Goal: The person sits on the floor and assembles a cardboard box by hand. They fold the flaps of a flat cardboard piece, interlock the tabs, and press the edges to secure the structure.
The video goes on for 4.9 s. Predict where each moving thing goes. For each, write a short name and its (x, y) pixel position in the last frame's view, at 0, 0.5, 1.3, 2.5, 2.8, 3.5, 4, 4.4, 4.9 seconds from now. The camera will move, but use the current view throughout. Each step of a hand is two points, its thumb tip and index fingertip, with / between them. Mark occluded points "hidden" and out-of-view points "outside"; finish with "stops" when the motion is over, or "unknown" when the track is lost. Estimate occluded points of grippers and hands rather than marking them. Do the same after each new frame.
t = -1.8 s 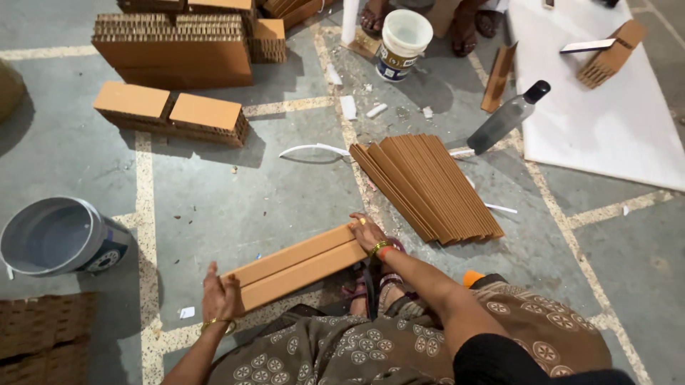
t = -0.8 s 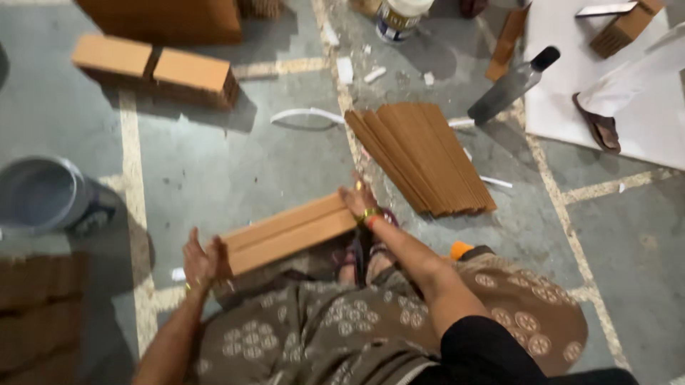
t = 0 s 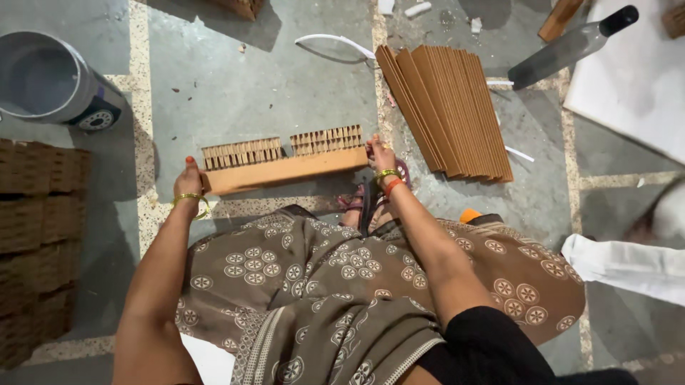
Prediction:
honeycomb cardboard block with edge strips: (285, 161) (282, 161) (287, 159) (283, 159) (285, 155) (302, 160) stops
left hand: (189, 155)/(205, 172) (238, 156)/(228, 139) (278, 146)/(270, 127) (231, 143)/(222, 130) (230, 143)/(227, 137) (313, 141)/(306, 132) (317, 137)/(311, 128) (246, 151)/(242, 141) (248, 149)/(244, 142)
right hand: (375, 130)/(365, 138) (330, 137)/(336, 116) (291, 144)/(290, 121) (335, 133)/(337, 114) (335, 131)/(337, 114) (313, 139)/(309, 121) (314, 135)/(311, 118) (354, 126)/(357, 111) (354, 126)/(358, 113)

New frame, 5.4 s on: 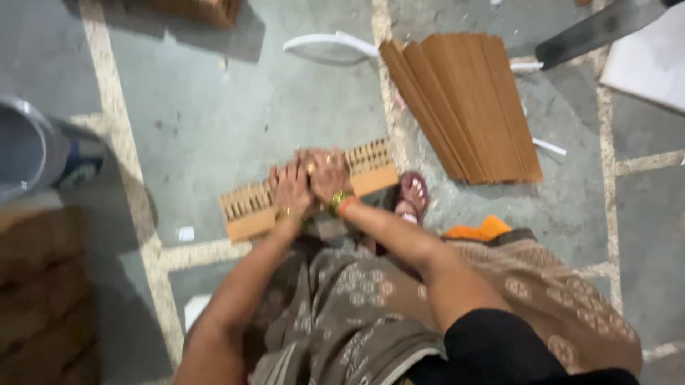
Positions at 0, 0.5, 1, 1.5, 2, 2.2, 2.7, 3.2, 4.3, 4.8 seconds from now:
left hand: (308, 182)/(301, 156) (311, 175)/(304, 155) (245, 194)/(238, 178) (247, 192)/(240, 179) (308, 173)/(301, 157) (310, 176)/(304, 162) (297, 176)/(288, 160) (247, 195)/(244, 182) (316, 182)/(307, 158) (279, 184)/(271, 166)
right hand: (311, 173)/(303, 150) (309, 167)/(301, 148) (360, 152)/(362, 134) (361, 150)/(364, 131) (309, 177)/(305, 156) (310, 178)/(306, 158) (316, 171)/(315, 152) (371, 151)/(375, 132) (316, 176)/(309, 156) (346, 156)/(346, 139)

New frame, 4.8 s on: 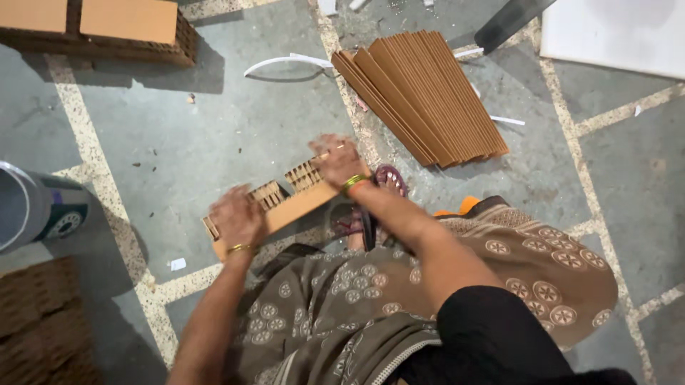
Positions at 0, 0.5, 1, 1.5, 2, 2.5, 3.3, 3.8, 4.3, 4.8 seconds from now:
honeycomb cardboard block with edge strips: (289, 201) (288, 201) (288, 199) (286, 198) (273, 202) (279, 205) (278, 204) (279, 206) (277, 200) (275, 208)
left hand: (254, 202)/(244, 187) (231, 213)/(225, 202) (178, 220)/(170, 204) (231, 247)/(231, 247) (201, 231)/(200, 248) (212, 204)/(196, 192) (265, 209)/(249, 192) (277, 201)/(264, 181) (270, 228)/(250, 193) (232, 253)/(218, 206)
right hand: (314, 165)/(311, 149) (331, 158)/(330, 140) (360, 149)/(360, 143) (363, 168)/(356, 159) (353, 162)/(355, 171) (312, 159)/(309, 140) (289, 188)/(285, 168) (279, 196)/(275, 178) (304, 195)/(299, 166) (327, 186)/(317, 164)

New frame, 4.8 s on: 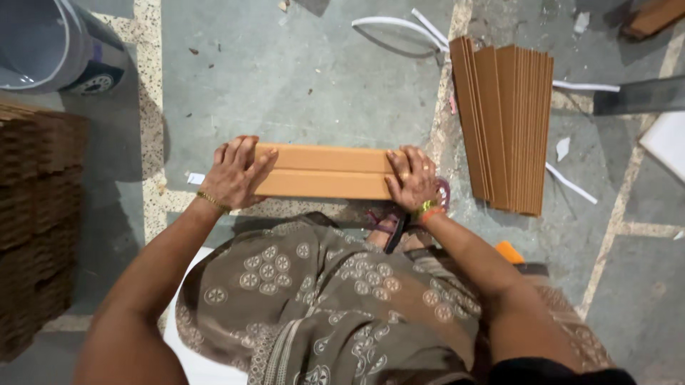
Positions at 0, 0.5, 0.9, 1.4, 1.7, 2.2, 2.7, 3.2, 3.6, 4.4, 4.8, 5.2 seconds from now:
honeycomb cardboard block with edge strips: (324, 173) (329, 172) (328, 175) (324, 172) (317, 162) (317, 161) (315, 158) (312, 168) (314, 176) (322, 165) (324, 172) (321, 156)
left hand: (265, 200)/(274, 149) (258, 203)/(267, 149) (254, 188)/(274, 148) (243, 196)/(239, 146) (228, 209)/(195, 147) (239, 190)/(236, 156) (235, 172)/(226, 177) (231, 171)/(225, 166) (231, 179)/(226, 172) (241, 169)/(235, 152) (244, 183)/(230, 157) (241, 201)/(196, 132)
right hand: (388, 178)/(390, 153) (396, 202)/(407, 152) (397, 209)/(395, 157) (397, 212)/(417, 156) (411, 198)/(426, 150) (403, 199)/(405, 149) (409, 165)/(401, 149) (402, 162)/(397, 150) (401, 171)/(411, 133) (392, 159)/(389, 152) (402, 169)/(399, 144) (412, 175)/(422, 116)

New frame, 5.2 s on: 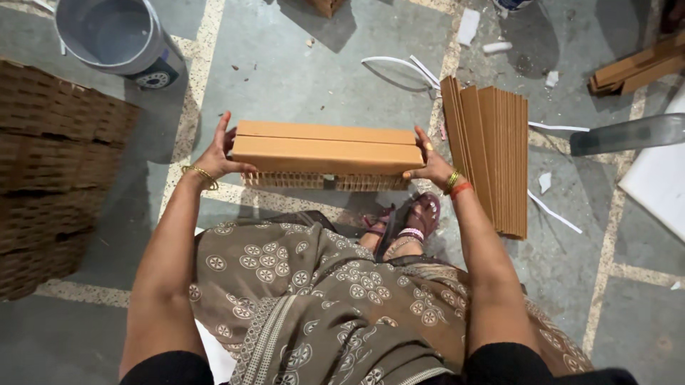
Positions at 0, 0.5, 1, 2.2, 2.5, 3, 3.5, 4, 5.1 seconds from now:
left hand: (253, 174)/(227, 116) (256, 185)/(256, 126) (254, 170)/(278, 134) stops
right hand: (406, 179)/(417, 130) (397, 198)/(405, 146) (398, 195)/(384, 146) stops

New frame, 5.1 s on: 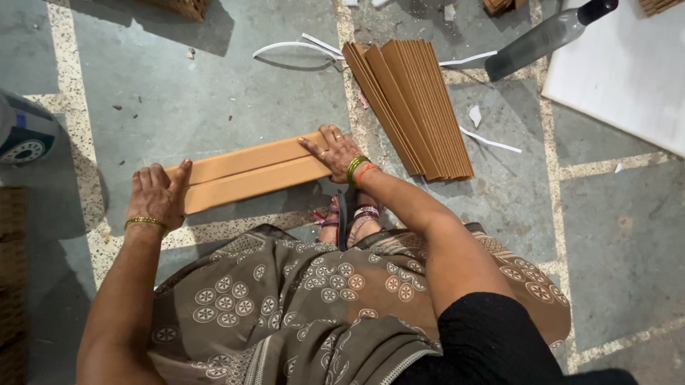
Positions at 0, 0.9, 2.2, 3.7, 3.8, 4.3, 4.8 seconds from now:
left hand: (172, 201)/(187, 159) (172, 201)/(188, 159) (170, 200)/(187, 158) (166, 204)/(188, 159) (167, 203)/(189, 158) (169, 199)/(187, 157) (188, 215)/(181, 158)

